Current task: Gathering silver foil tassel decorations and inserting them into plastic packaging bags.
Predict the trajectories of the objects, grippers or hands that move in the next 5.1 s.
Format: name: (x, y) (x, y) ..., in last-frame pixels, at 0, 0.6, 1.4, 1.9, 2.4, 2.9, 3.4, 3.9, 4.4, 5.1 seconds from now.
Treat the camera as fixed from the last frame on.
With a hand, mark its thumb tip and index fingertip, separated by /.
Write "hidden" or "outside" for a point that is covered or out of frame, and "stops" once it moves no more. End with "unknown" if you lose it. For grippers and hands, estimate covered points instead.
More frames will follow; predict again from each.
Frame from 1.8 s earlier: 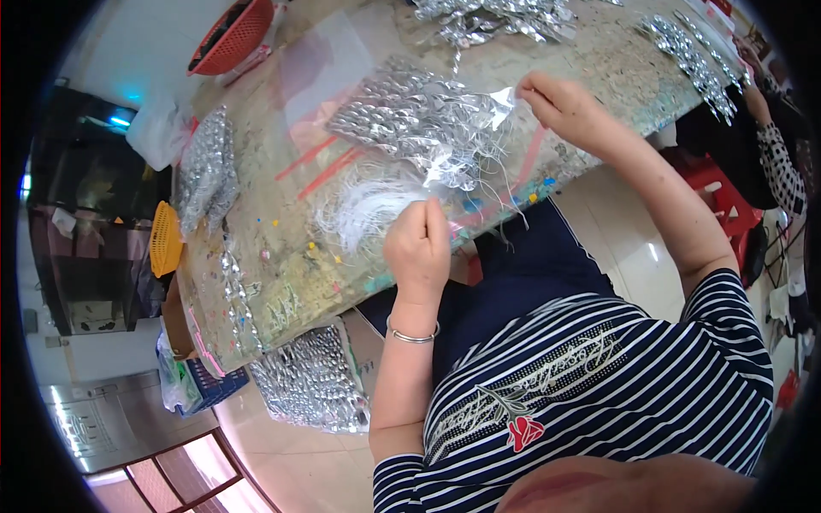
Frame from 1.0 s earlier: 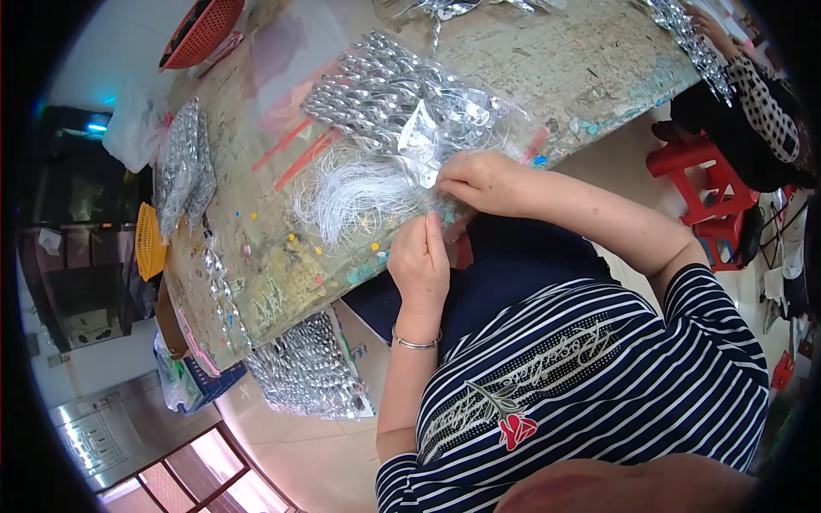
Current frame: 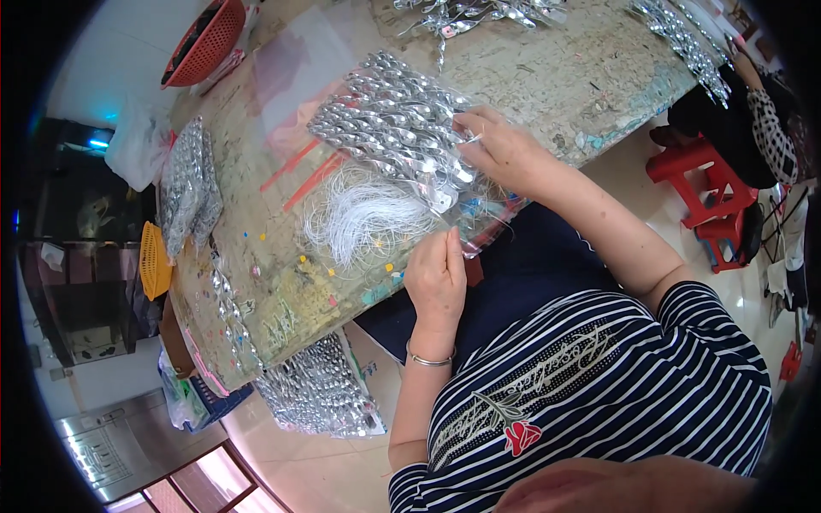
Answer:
red adhesive backing strip: (498, 223) (502, 223) (495, 222) (484, 233) (461, 247) (475, 236) (482, 230) (481, 232) (475, 237) (488, 225)
left hand: (455, 234)/(453, 246) (467, 233)/(461, 243) (449, 234)/(449, 244) (446, 237)/(445, 245) (434, 242)/(435, 249) (428, 245)/(431, 252) (425, 245)/(430, 254) (427, 247)/(431, 256) (452, 246)/(446, 251) (444, 251)/(442, 252)
right hand: (466, 146)/(460, 116) (480, 140)/(465, 120) (494, 157)/(477, 129) (473, 199)/(474, 195) (452, 201)/(451, 205) (467, 189)/(464, 199) (496, 224)/(495, 206) (487, 190)/(488, 184) (483, 221)/(487, 211) (504, 176)/(494, 165)

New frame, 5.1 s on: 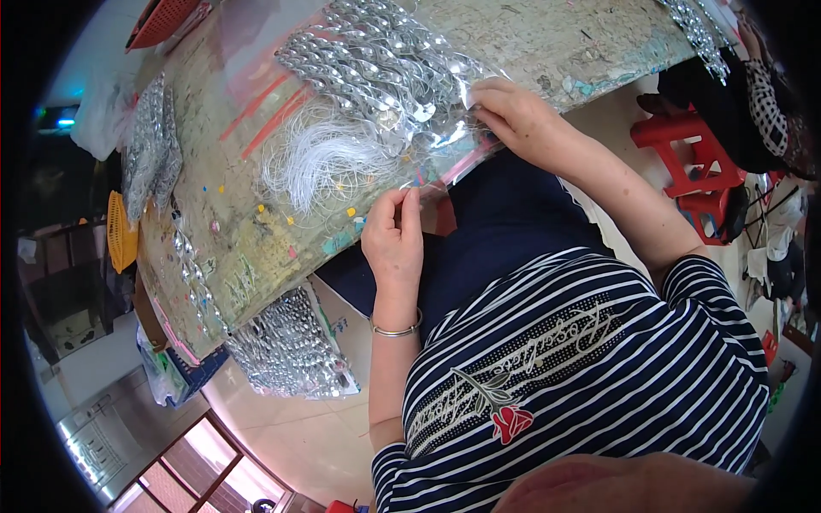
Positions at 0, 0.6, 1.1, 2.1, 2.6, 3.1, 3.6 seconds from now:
clear plastic bag of silver foil spirals: (389, 77) (391, 78) (387, 74) (408, 58) (409, 53) (405, 51) (412, 55)
red adhesive backing strip: (462, 167) (460, 168) (463, 165) (500, 146) (509, 119) (506, 131) (497, 146)
left hand: (412, 194)/(410, 196) (410, 198)/(411, 198) (414, 195)/(396, 181) (414, 162)/(396, 124) (378, 135)/(362, 106) (325, 146)/(315, 124) (369, 162)/(341, 136)
right hand: (481, 114)/(470, 102) (495, 158)/(467, 142) (490, 127)/(472, 109) (483, 33)/(487, 40) (470, 11)/(471, 23) (477, 18)/(475, 27) (520, 45)/(515, 45)

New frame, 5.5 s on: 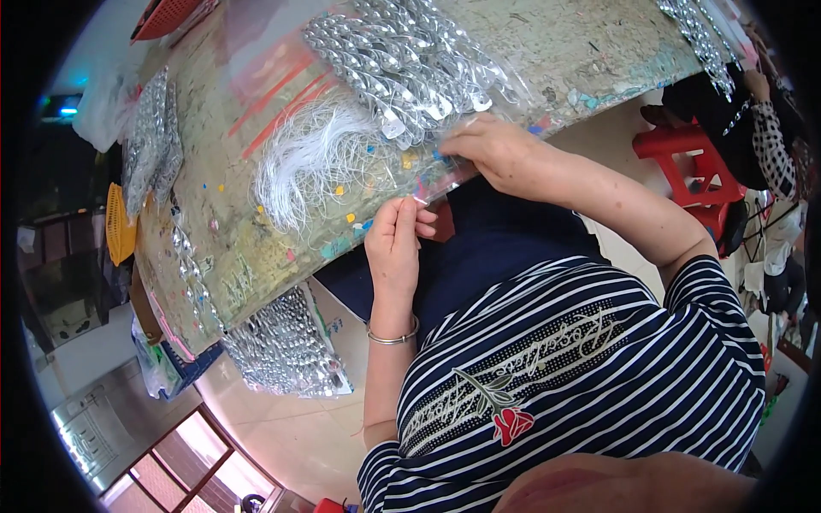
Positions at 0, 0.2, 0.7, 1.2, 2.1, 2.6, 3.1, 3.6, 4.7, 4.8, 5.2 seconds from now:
red adhesive backing strip: (455, 177) (454, 178) (468, 168) (504, 148) (494, 153) (531, 156) (599, 181) (645, 203) stops
left hand: (408, 200)/(423, 203) (409, 200)/(423, 202) (374, 202)/(415, 205) (391, 175)/(411, 188) (398, 175)/(414, 187) (384, 181)/(401, 193) (377, 186)/(394, 199) (377, 204)/(373, 189) (389, 205)/(405, 188) (392, 205)/(406, 189) (388, 204)/(391, 191)
right hand: (470, 153)/(444, 147) (464, 151)/(437, 147) (513, 175)/(485, 170) (435, 197)/(423, 186) (426, 203)/(426, 195) (603, 196)/(614, 190) (761, 145)/(756, 142) (559, 140)/(549, 119) (532, 128)/(519, 121) (533, 129)/(521, 123) (525, 136)/(517, 124)

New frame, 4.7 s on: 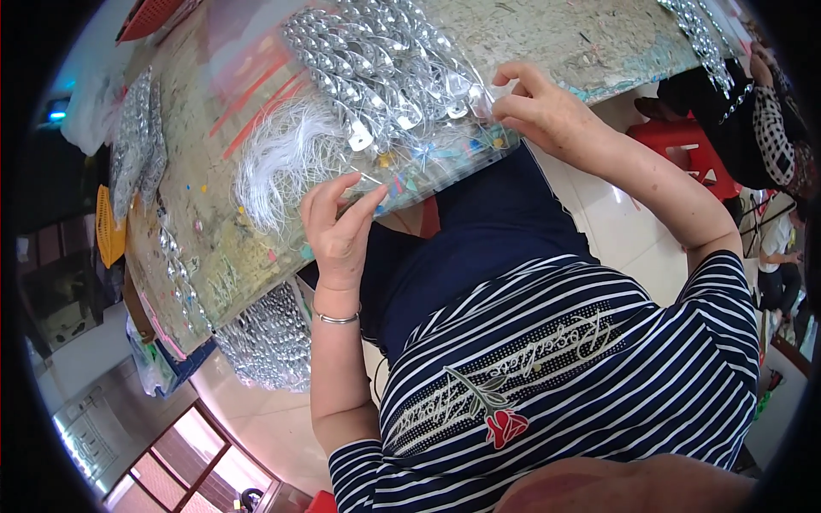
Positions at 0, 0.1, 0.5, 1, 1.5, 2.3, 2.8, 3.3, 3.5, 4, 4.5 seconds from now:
left hand: (367, 205)/(382, 188) (370, 205)/(382, 188) (366, 203)/(367, 191) (365, 202)/(369, 189) (366, 205)/(371, 191) (363, 202)/(361, 191) (359, 200)/(355, 192) (343, 184)/(346, 187) (338, 177)/(342, 183) (329, 190)/(334, 183) (312, 195)/(327, 192)
right hand: (515, 123)/(501, 116) (516, 124)/(503, 118) (508, 131)/(498, 119) (507, 137)/(492, 131) (510, 136)/(493, 125) (519, 128)/(499, 124) (506, 121)/(506, 117) (496, 90)/(498, 101) (495, 85)/(500, 100) (504, 122)/(501, 119) (500, 109)/(499, 115)

